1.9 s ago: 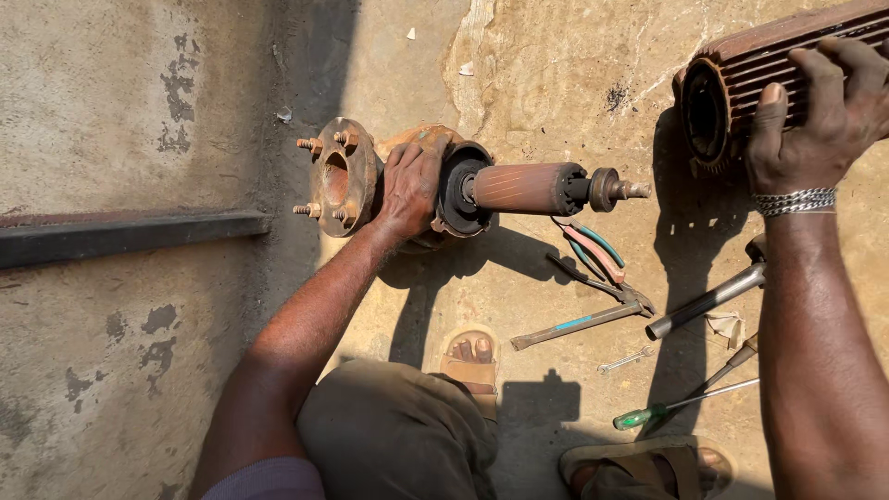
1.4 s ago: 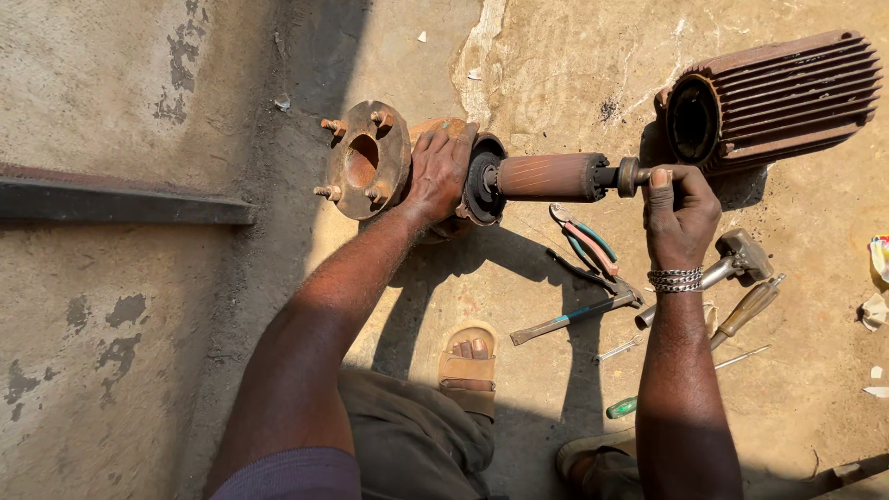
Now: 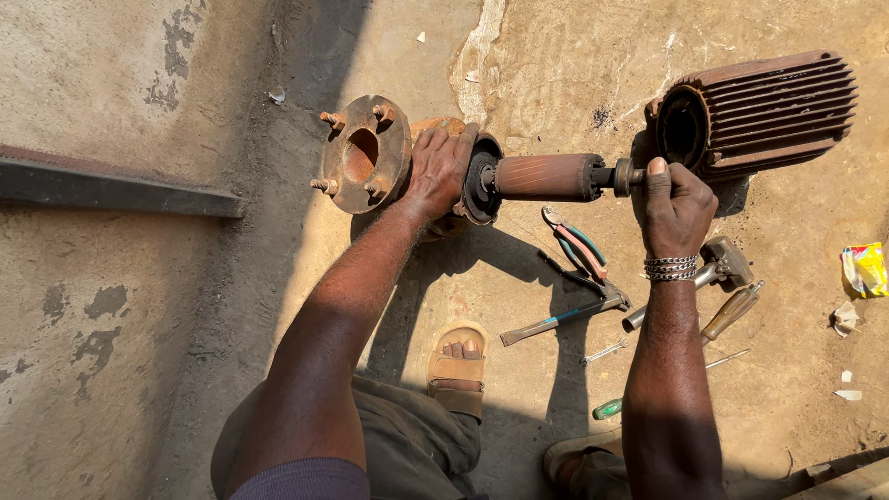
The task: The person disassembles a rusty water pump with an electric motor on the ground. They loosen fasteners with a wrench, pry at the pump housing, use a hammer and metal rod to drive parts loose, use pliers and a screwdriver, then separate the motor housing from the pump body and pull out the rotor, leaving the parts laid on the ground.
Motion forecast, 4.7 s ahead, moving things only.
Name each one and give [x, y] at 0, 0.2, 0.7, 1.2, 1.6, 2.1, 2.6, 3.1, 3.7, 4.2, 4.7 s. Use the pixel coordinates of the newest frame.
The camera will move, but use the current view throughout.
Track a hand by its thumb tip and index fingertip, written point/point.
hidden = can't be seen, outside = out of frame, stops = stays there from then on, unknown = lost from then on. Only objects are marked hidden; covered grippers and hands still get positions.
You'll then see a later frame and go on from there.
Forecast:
rusty pump body with rotor: [456, 169] [456, 170] [456, 171] [455, 171] [455, 172] [455, 172] [451, 167] [451, 145] [439, 158] [439, 168] [429, 35]
left hand: [471, 167]/[470, 122] [471, 167]/[469, 122] [468, 164]/[469, 121] [471, 166]/[468, 122] [469, 165]/[468, 121] [471, 168]/[468, 122] [461, 158]/[462, 113] [450, 117]/[445, 70] [435, 221]/[460, 156] [414, 234]/[367, 151] [402, 38]/[371, 29]
right hand: [655, 159]/[656, 196] [655, 159]/[657, 196] [654, 159]/[655, 196] [652, 160]/[655, 197] [652, 160]/[655, 197] [654, 159]/[655, 198] [639, 142]/[636, 155] [532, 174]/[558, 141] [449, 204]/[509, 143] [417, 236]/[481, 198] [421, 113]/[486, 56]

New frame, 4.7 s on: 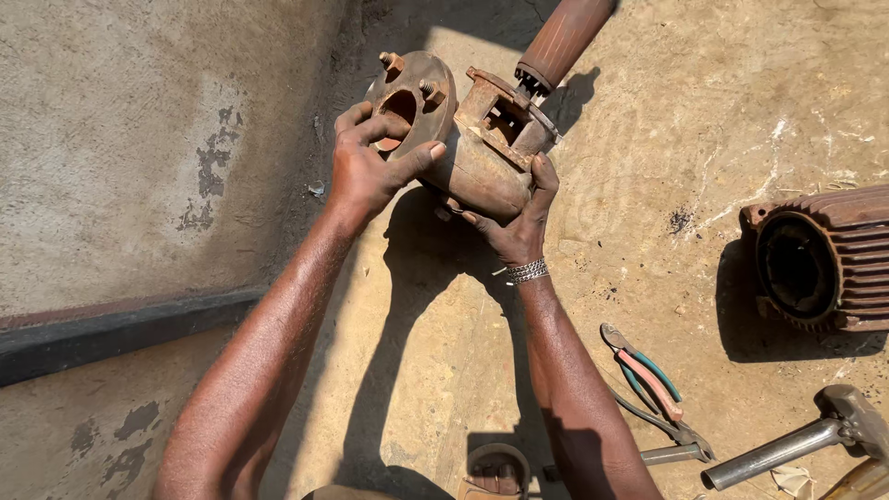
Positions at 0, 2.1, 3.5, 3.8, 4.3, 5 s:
finned motor housing: [831, 260] outside outside outside outside outside
rusty pump body with rotor: [472, 139] outside hidden [581, 75] stops
pink and teal cutting pliers: [642, 371] [642, 371] [642, 371] [642, 371] [657, 402] outside
dark metal pliers: [667, 425] [667, 425] [667, 425] [667, 425] [647, 430] outside
left hand: [438, 158]/[406, 142] outside unknown
right hand: [461, 219]/[537, 162] outside outside [879, 288]/outside [645, 435]/[660, 417] outside

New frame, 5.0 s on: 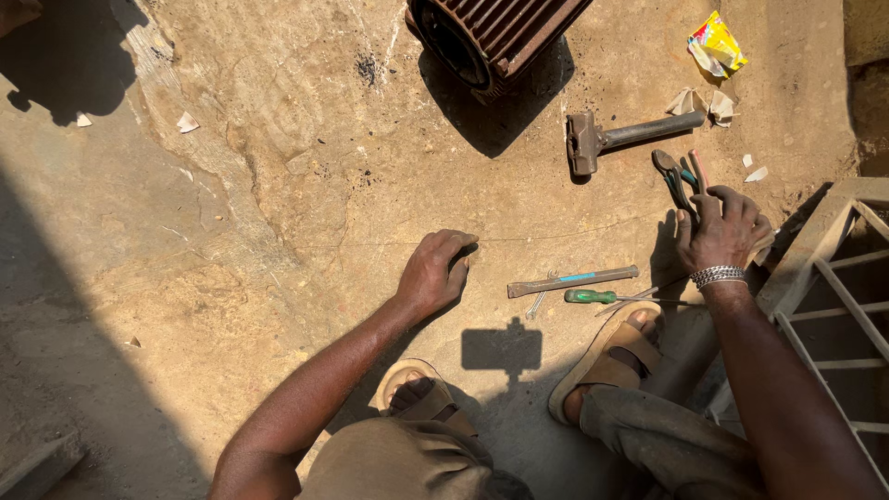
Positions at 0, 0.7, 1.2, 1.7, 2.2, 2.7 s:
finned motor housing: [497, 31] [497, 31] outside [511, 21] [504, 231] [514, 151]
metal chisel with blue band: [572, 281] [644, 233] [663, 231] stops
left hand: [465, 263]/[474, 238] [408, 208]/[414, 187] outside outside [489, 216]/[420, 181] [480, 98]/[430, 91]
right hand: [683, 211]/[693, 207] [636, 242]/[633, 224] outside outside [526, 239]/[541, 167] [545, 103]/[532, 79]

